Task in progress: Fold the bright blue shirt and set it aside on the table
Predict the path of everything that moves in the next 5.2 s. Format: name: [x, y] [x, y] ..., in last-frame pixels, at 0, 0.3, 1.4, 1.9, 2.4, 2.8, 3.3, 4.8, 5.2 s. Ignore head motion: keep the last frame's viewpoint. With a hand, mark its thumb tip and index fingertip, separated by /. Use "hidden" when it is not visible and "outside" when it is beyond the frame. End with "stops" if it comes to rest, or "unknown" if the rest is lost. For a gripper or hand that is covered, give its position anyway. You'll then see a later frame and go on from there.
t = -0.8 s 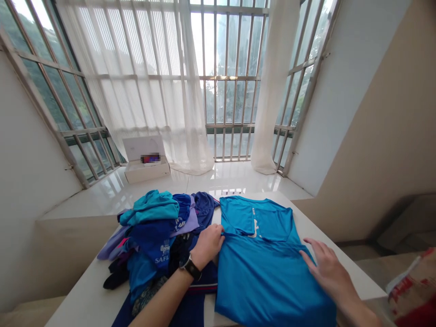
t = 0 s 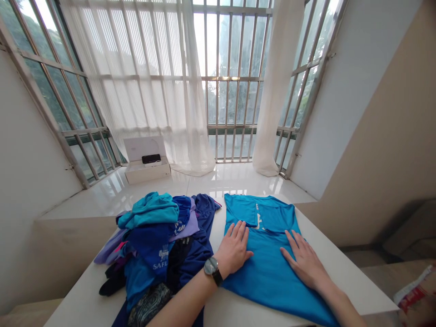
bright blue marathon shirt: [268, 250] [265, 250] [267, 262] [273, 269] [282, 279] [271, 265] [270, 264] [276, 249] [272, 245]
left hand: [255, 254]/[249, 230] [231, 277]/[225, 257] [242, 316]/[249, 299] unknown

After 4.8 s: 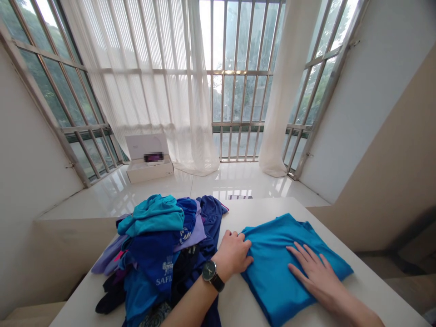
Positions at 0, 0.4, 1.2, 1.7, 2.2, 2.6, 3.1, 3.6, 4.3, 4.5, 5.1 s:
bright blue marathon shirt: [290, 259] [284, 253] [271, 242] [271, 243] [273, 241] [273, 243] [275, 242] [274, 241] [272, 241] [277, 246] [294, 275]
left hand: [256, 259]/[249, 250] [270, 285]/[264, 275] [247, 285]/[256, 265] [247, 270]/[254, 268] [250, 251]/[252, 250] [266, 306]/[268, 279] [262, 272]/[261, 270] [255, 261]/[252, 257] [258, 271]/[257, 271] [245, 257]/[248, 261] outside/[276, 275]
right hand: [287, 264]/[286, 247] [280, 261]/[284, 244] [268, 249]/[271, 233] [270, 248]/[272, 235] [260, 263]/[256, 260] [273, 243]/[270, 248] [282, 243]/[278, 244] [265, 259]/[259, 252] [283, 260]/[280, 249] [286, 268]/[284, 258] [291, 286]/[291, 263]

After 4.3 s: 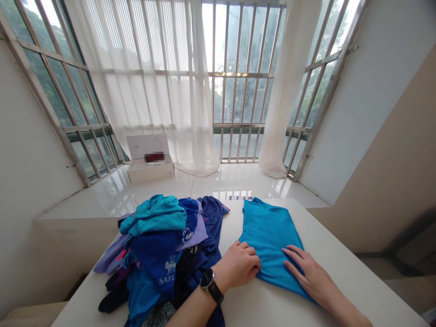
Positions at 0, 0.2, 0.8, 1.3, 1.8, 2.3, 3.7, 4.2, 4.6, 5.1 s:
bright blue marathon shirt: [272, 241] [278, 245] [295, 274] [303, 259] [298, 261] [281, 261] [259, 251] [257, 250] [257, 250] [256, 245]
left hand: [259, 270]/[258, 271] [247, 256]/[250, 260] outside/[277, 274] [247, 263]/[253, 247] [266, 276]/[264, 261] [249, 256]/[248, 242] [261, 304]/[258, 265] [264, 272]/[270, 264] [259, 251]/[248, 264] [259, 248]/[248, 261]
right hand: [283, 259]/[281, 249] [287, 268]/[284, 258] [292, 285]/[291, 263] [291, 260]/[305, 249] [272, 270]/[287, 263] [263, 281]/[270, 258] [300, 297]/[288, 287] [294, 270]/[293, 266] [277, 325]/[269, 310] [273, 276]/[272, 279]

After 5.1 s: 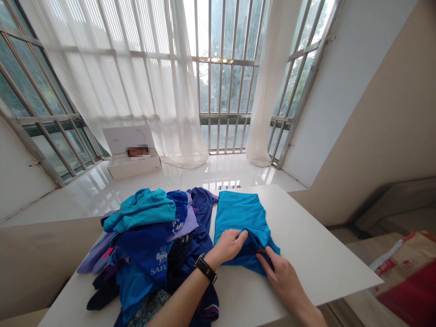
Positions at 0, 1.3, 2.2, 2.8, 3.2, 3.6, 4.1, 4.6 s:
left hand: [247, 230]/[237, 243] [249, 250]/[254, 249] [236, 268]/[246, 260] [229, 275]/[231, 267] [243, 279]/[242, 266] [238, 268]/[237, 261] [235, 257]/[238, 253] [236, 261]/[233, 256]
right hand: [259, 253]/[258, 256] [253, 258]/[248, 258] [270, 257]/[269, 240] [274, 278]/[265, 275] unknown

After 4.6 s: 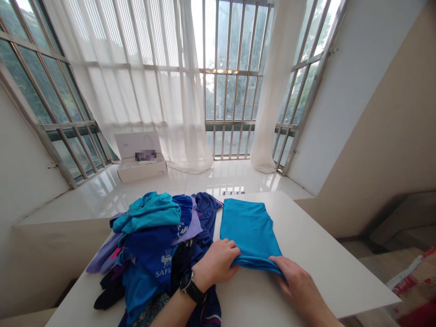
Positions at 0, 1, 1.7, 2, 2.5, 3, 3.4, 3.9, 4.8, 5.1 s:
left hand: [241, 268]/[237, 263] [226, 232]/[227, 236] [231, 243]/[232, 242] [234, 243]/[230, 242] [232, 235]/[228, 238] [231, 235]/[226, 240] [229, 233]/[227, 237] [226, 234]/[227, 234] [242, 245]/[244, 235] [236, 239]/[234, 238]
right hand: [279, 271]/[267, 260] [273, 244]/[274, 254] [274, 247]/[272, 245] [274, 247]/[272, 244] [276, 245]/[275, 245] [273, 245]/[275, 249] [273, 245]/[275, 251] [274, 248]/[276, 252] [256, 255]/[255, 246] [252, 260]/[251, 251]

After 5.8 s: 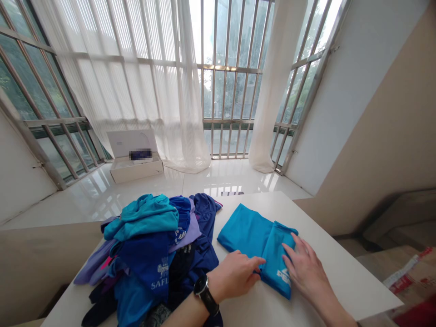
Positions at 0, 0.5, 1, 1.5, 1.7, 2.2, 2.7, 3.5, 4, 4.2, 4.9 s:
bright blue marathon shirt: [259, 243] [254, 235] [243, 230] [248, 234] [252, 244] [265, 249] [264, 244] [263, 250] [260, 247] stops
right hand: [284, 256]/[280, 247] [273, 265]/[267, 248] [276, 244]/[268, 238] [259, 274]/[252, 253] [274, 284]/[259, 273] [303, 288]/[287, 270] [291, 272]/[285, 265] [290, 260]/[288, 260] [285, 249]/[291, 263] stops

